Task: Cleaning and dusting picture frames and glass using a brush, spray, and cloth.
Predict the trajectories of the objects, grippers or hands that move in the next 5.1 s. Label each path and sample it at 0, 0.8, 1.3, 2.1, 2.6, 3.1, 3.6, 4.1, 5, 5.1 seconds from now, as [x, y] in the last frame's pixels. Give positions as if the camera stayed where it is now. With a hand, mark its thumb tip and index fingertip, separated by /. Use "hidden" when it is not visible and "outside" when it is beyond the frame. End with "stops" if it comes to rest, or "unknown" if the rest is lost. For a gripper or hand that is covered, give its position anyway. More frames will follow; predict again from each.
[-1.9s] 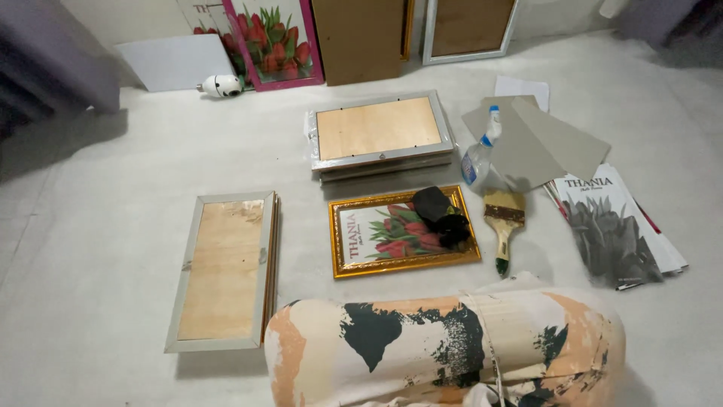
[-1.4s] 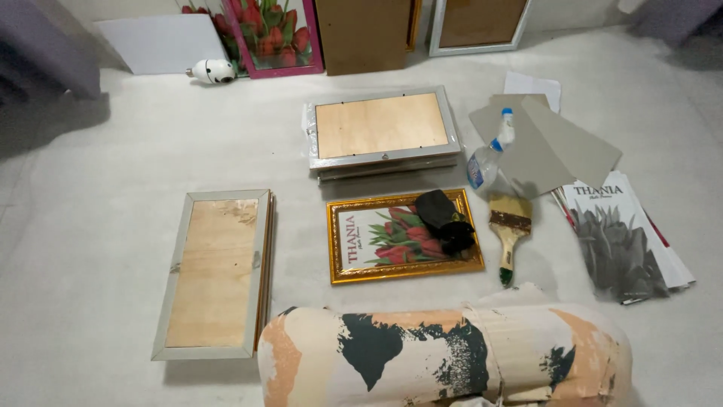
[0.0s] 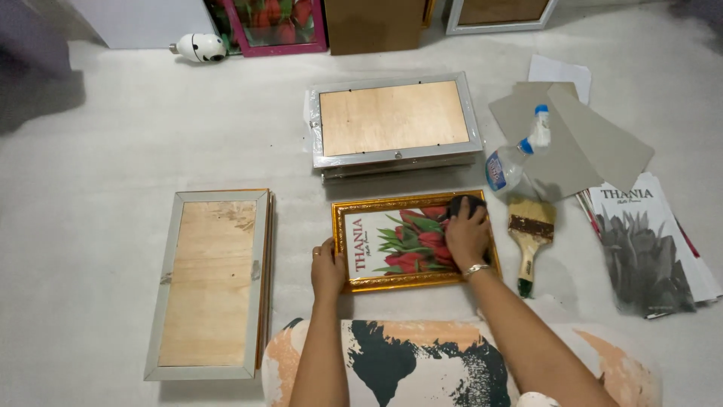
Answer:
black cleaning cloth: [464, 211] [477, 225] [353, 246] [362, 259] [476, 250] [364, 253] [466, 219] [357, 223] [405, 200] [367, 206]
right hand: [451, 219]/[462, 200] [470, 241]/[465, 219] [360, 265]/[353, 247] [367, 276]/[363, 258] [482, 261]/[471, 248] [365, 274]/[359, 251] [469, 235]/[458, 214] [351, 241]/[350, 219] [398, 221]/[396, 196] [366, 229]/[359, 206]

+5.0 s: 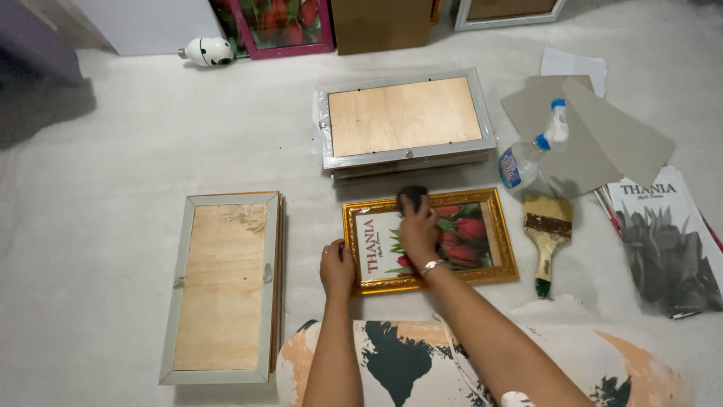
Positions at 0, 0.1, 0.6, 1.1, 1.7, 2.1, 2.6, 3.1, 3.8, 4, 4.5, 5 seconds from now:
black cleaning cloth: [412, 200] [374, 206] [472, 209] [371, 224] [484, 236] [360, 267] [497, 248] [359, 249] [419, 216] [352, 231] [481, 200] [355, 227]
left hand: [347, 247]/[345, 242] [348, 247]/[345, 243] [346, 249]/[345, 242] [343, 238]/[345, 243] [344, 237]/[345, 242] [342, 236]/[343, 243] [343, 236]/[344, 242] [338, 235]/[343, 246] [340, 235]/[341, 243] [340, 238]/[341, 243] [346, 239]/[344, 241] [336, 238]/[340, 245]
right hand: [405, 221]/[403, 196] [374, 230]/[366, 207] [472, 233]/[460, 209] [377, 250]/[365, 229] [487, 259]/[474, 241] [370, 289]/[357, 269] [510, 268]/[493, 250] [367, 271]/[355, 248] [412, 239]/[410, 215] [360, 252]/[344, 229] [478, 218]/[473, 192] [358, 253]/[349, 229]

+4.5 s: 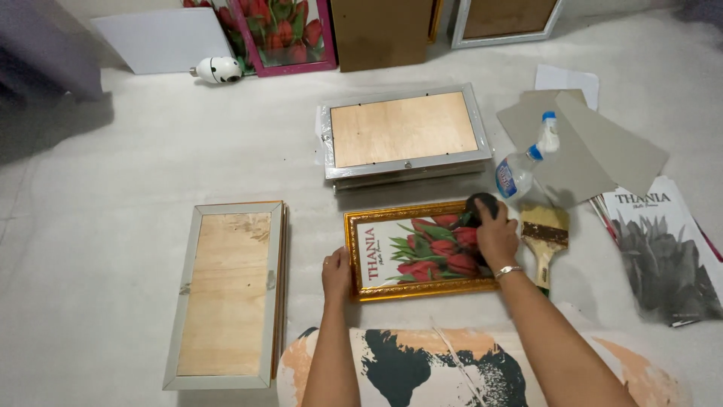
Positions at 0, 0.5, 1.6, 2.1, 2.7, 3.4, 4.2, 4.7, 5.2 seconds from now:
black cleaning cloth: [480, 209] [356, 236] [358, 225] [467, 212] [366, 240] [410, 258] [447, 256] [454, 257] [385, 278]
left hand: [347, 248]/[345, 250] [338, 246]/[342, 254] [369, 242]/[371, 221] [472, 236]/[480, 211] [375, 268]/[376, 234] [401, 270]/[414, 258] [445, 276]/[451, 258] [455, 274]/[461, 258] [377, 289]/[393, 274]
right hand: [477, 227]/[472, 202] [360, 262]/[351, 238] [487, 260]/[483, 248] [505, 246]/[501, 240] [494, 248]/[499, 236] [504, 242]/[502, 236] stops

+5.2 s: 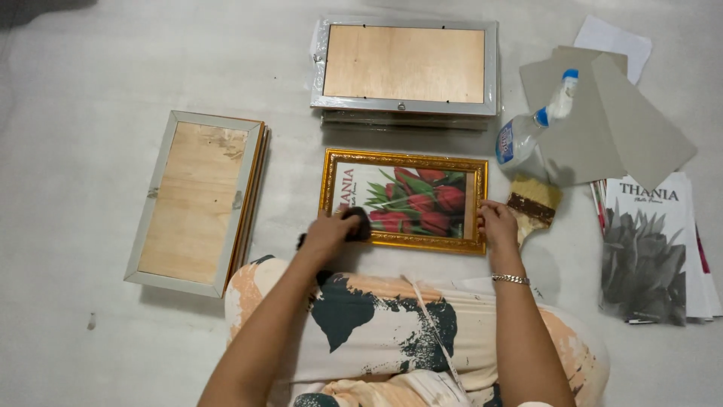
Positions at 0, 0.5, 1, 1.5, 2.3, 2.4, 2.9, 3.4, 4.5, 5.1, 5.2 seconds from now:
black cleaning cloth: [352, 225] [456, 238] [340, 217] [464, 229] [445, 207] [464, 205] [344, 187] [466, 189] [443, 163] [394, 181] [349, 178]
left hand: [342, 234]/[361, 223] [452, 247]/[463, 240] [333, 226]/[350, 219] [455, 236]/[472, 230] [444, 218]/[458, 211] [459, 216]/[473, 207] [339, 199]/[351, 188] [466, 204]/[485, 192] [453, 186]/[460, 157] [386, 196]/[408, 181] [346, 197]/[366, 176]

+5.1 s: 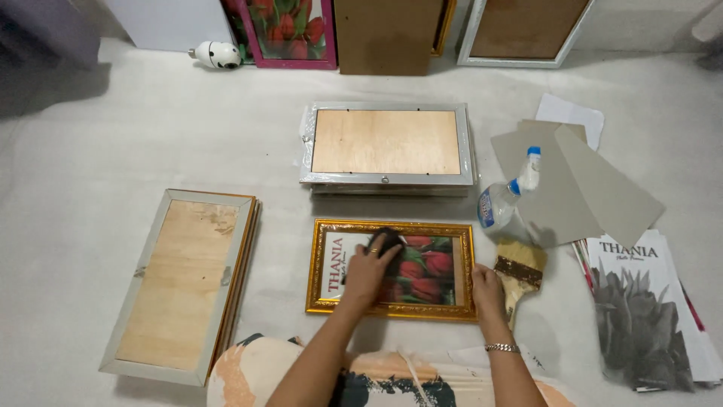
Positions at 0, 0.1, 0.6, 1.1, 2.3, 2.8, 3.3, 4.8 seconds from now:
black cleaning cloth: [385, 246] [342, 245] [412, 262] [419, 275] [429, 294] [352, 286] [466, 294] [433, 297]
left hand: [379, 262]/[399, 246] [340, 264]/[358, 243] [418, 285]/[426, 255] [408, 289]/[426, 283] [417, 302]/[433, 296] [347, 302]/[359, 297] [454, 313]/[475, 306] [423, 308]/[434, 306]
right hand: [476, 266]/[476, 265] [471, 268]/[475, 266] [472, 267]/[474, 266] [485, 264]/[485, 268] [496, 263]/[496, 266] [491, 263]/[492, 266] [504, 260]/[496, 267] [508, 257]/[490, 261]

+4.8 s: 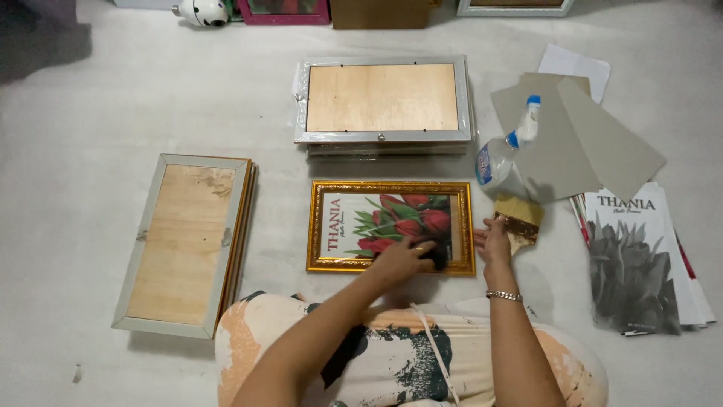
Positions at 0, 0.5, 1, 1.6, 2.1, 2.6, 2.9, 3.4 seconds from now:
black cleaning cloth: [428, 254] [358, 243] [432, 240] [379, 216] [396, 208] [365, 206] [441, 205] [352, 204]
left hand: [418, 265]/[429, 263] [358, 257]/[376, 241] [426, 249]/[446, 240] [384, 225]/[391, 202] [394, 220]/[407, 201] [376, 212]/[370, 191] [458, 217]/[453, 193] [349, 219]/[363, 197]
right hand: [502, 214]/[485, 219] [490, 215]/[476, 220] [486, 218]/[475, 222] [476, 219]/[477, 223] stops

